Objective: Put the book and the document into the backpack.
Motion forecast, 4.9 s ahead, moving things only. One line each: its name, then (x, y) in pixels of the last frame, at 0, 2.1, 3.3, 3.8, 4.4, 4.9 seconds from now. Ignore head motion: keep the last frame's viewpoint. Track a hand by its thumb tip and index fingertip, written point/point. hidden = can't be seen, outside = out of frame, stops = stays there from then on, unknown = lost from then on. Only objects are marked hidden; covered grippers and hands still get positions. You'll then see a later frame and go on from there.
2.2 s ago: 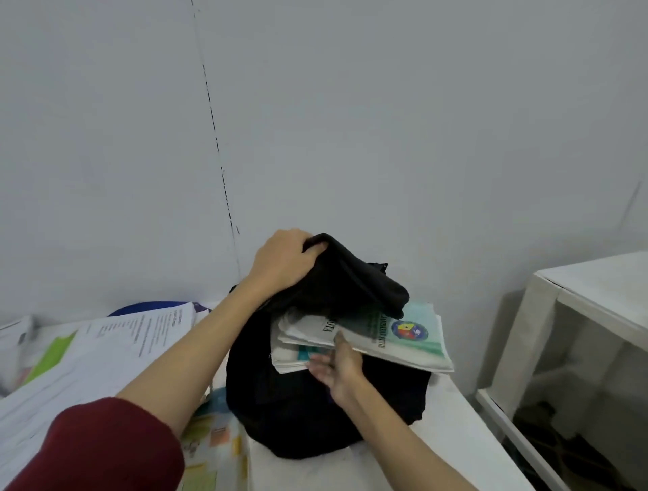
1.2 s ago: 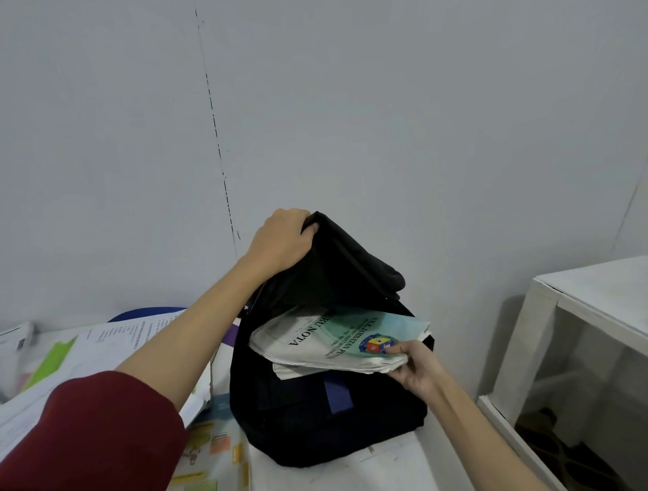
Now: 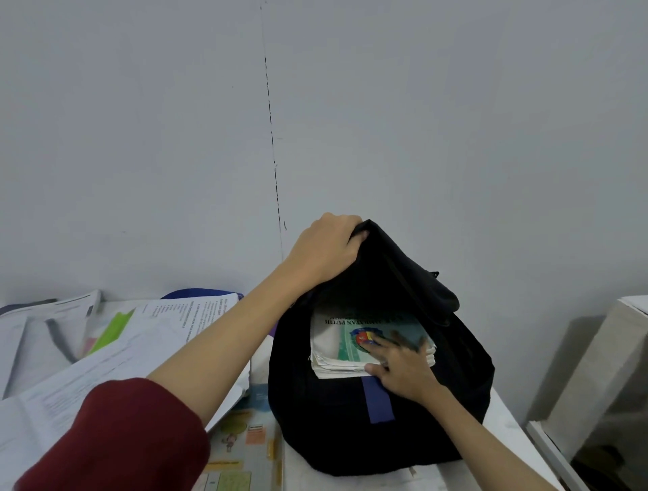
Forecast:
black backpack: (370, 385) (88, 396) stops
teal Buku Nota notebook: (71, 390) outside outside outside outside outside
left hand: (364, 225)/(354, 236) (44, 400)/(32, 438) (75, 299)/(73, 286) (95, 294)/(104, 291) (96, 316)/(112, 309) (141, 286)/(108, 300)
right hand: (365, 362)/(360, 336) (127, 335)/(133, 365) (207, 305)/(212, 309) (195, 293)/(211, 285) (193, 301)/(208, 299) (233, 296)/(270, 245)

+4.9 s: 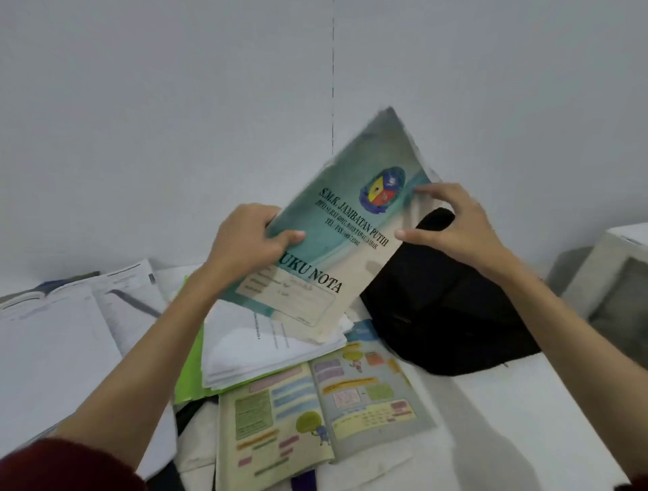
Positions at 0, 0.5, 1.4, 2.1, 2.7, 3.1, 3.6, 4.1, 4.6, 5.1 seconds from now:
black backpack: (451, 309) (451, 309) (487, 315) (432, 239) (504, 320) (501, 312) (503, 301) (502, 300) (480, 270) (272, 250)
teal Buku Nota notebook: (339, 233) (510, 224) (532, 236) (509, 300) (481, 272) (462, 279) (443, 278) (433, 279) (467, 294) hidden
left hand: (304, 232)/(283, 245) (477, 185)/(458, 180) (464, 317)/(457, 313) (403, 177)/(396, 192) (511, 172)/(477, 182) (503, 179)/(466, 189) (499, 171)/(463, 180) (494, 175)/(458, 185) (435, 232)/(418, 249) (198, 332)/(205, 339)
right hand: (394, 234)/(412, 188) (570, 226)/(561, 211) (583, 235)/(583, 230) (571, 279)/(526, 276) (468, 273)/(457, 274) (456, 298)/(472, 312) (453, 285)/(441, 272) (473, 280)/(462, 269) (483, 270)/(470, 266) (308, 296)/(297, 296)

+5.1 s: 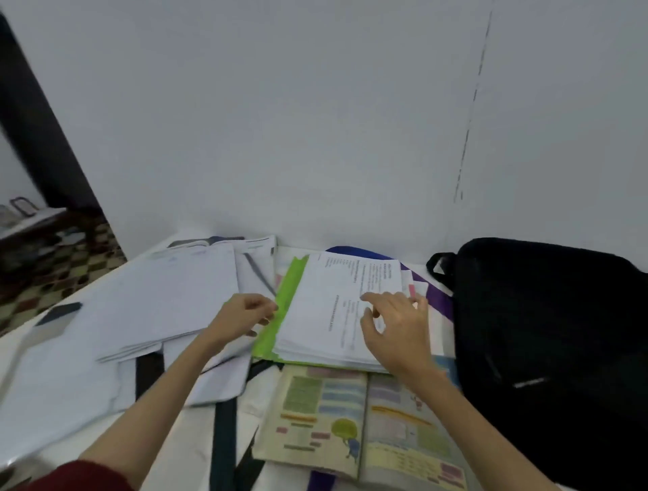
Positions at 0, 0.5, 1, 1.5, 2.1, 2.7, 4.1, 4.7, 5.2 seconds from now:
lined papers with school letterhead: (172, 299) (160, 294) (152, 291) (150, 271) (185, 198) (188, 223) (340, 303) stops
blank lined paper sheets: hidden hidden hidden (71, 286) (71, 286) (71, 286) (71, 286) (67, 289) (244, 272)
left hand: (273, 304)/(277, 312) (135, 303)/(122, 302) (126, 294)/(116, 298) (144, 243)/(134, 216) (162, 224)/(154, 203) (168, 241)/(166, 227) (140, 295)/(138, 290) (113, 306)/(103, 306) (267, 269)/(267, 265)
right hand: (369, 306)/(361, 302) (219, 297)/(231, 285) (203, 293)/(215, 292) (206, 256)/(227, 265) (222, 214)/(232, 207) (236, 220)/(239, 209) (191, 285)/(202, 282) (169, 294)/(171, 284) (336, 283)/(340, 282)

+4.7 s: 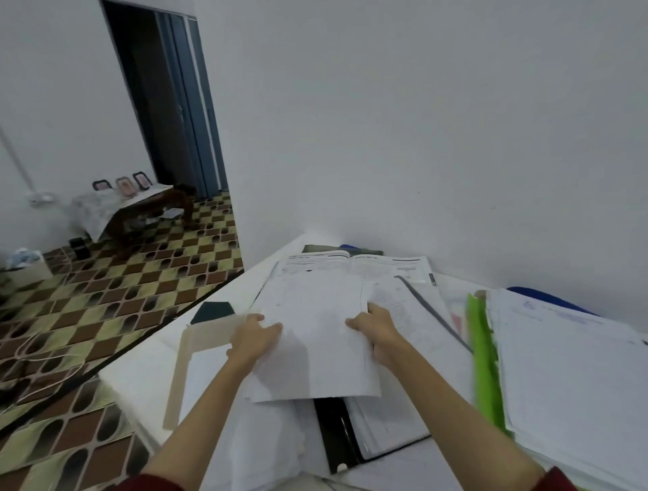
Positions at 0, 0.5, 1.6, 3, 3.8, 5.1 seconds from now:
blank lined paper sheets: (314, 334) (582, 369) outside outside outside outside
stack of printed papers: (603, 387) (603, 387) (603, 387) (597, 454) hidden hidden
left hand: (279, 322)/(263, 317) (486, 321)/(467, 309) (572, 377)/(544, 354) (587, 373)/(548, 354) (621, 310)/(603, 293) (617, 317)/(589, 295)
right hand: (348, 324)/(347, 311) (606, 368)/(595, 361) outside outside outside outside

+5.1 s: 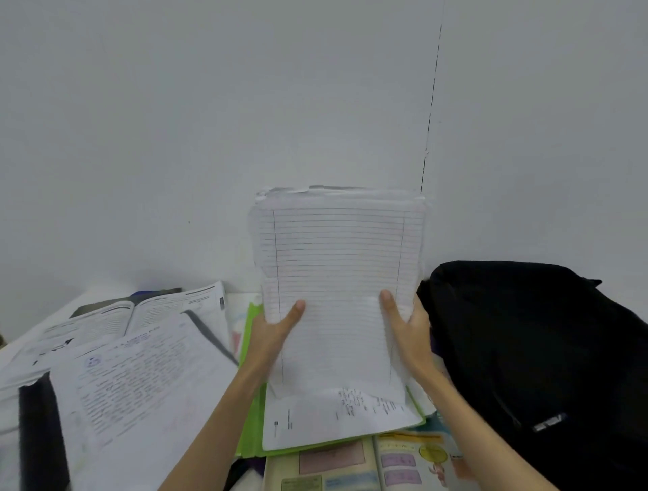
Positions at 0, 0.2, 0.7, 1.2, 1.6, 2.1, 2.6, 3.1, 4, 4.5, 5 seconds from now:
blank lined paper sheets: (339, 294) (337, 297) (335, 293) (334, 357) (335, 365) (336, 363) (335, 366) (343, 365) (343, 365) (358, 367) (369, 248)
green folder with clear cover: (304, 420) (304, 420) (304, 420) (304, 420) (304, 420) (304, 420) (304, 420) (304, 420) (330, 375) (350, 371) (356, 247)
left hand: (305, 298)/(293, 285) (305, 307)/(291, 294) (306, 299)/(298, 296) (302, 337)/(286, 349) (277, 350)/(282, 364) (286, 340)/(278, 361) (282, 340)/(273, 369) (182, 376)/(151, 369) (311, 385)/(320, 361) (311, 354)/(301, 341) (310, 275)/(300, 249)
right hand: (378, 288)/(384, 277) (384, 300)/(388, 294) (383, 288)/(393, 283) (367, 328)/(377, 333) (381, 338)/(390, 338) (386, 341)/(388, 342) (374, 333)/(391, 325) (264, 358)/(273, 351) (365, 309)/(364, 331) (381, 342)/(404, 349) (394, 255)/(388, 255)

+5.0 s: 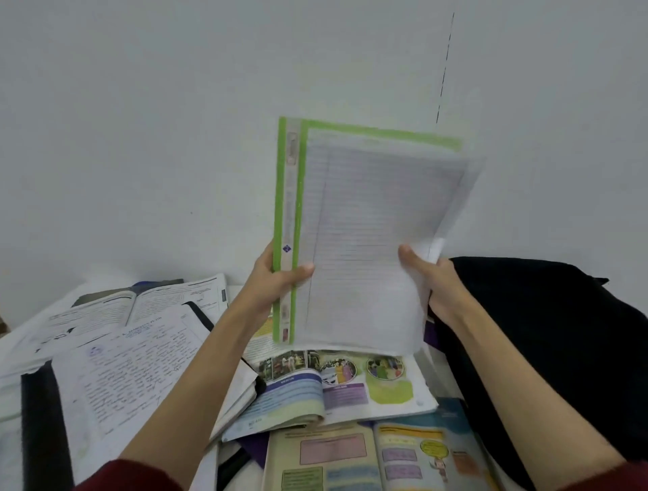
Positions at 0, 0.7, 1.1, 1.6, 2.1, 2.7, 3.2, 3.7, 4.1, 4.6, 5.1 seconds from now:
black backpack: (557, 349) (557, 349) (557, 349) (557, 349) (557, 349) (558, 381) (621, 375) (633, 327) outside outside outside
blank lined paper sheets: (375, 243) (374, 268) (379, 269) (454, 342) outside outside outside outside outside outside (605, 354)
green folder with clear cover: (362, 241) (364, 265) (370, 265) (438, 337) outside outside outside outside outside outside (603, 359)
left hand: (314, 269)/(304, 242) (335, 306)/(321, 295) (328, 296)/(319, 291) (381, 339)/(386, 321) (448, 373)/(466, 385) (493, 356)/(494, 364) (597, 269)/(558, 281) (605, 237)/(593, 267) outside/(632, 265) outside outside
right hand: (399, 250)/(393, 250) (400, 277)/(404, 277) (399, 285)/(405, 274) (511, 326)/(484, 303) outside outside outside (569, 356)/(534, 380) outside outside (624, 376)/(614, 369)

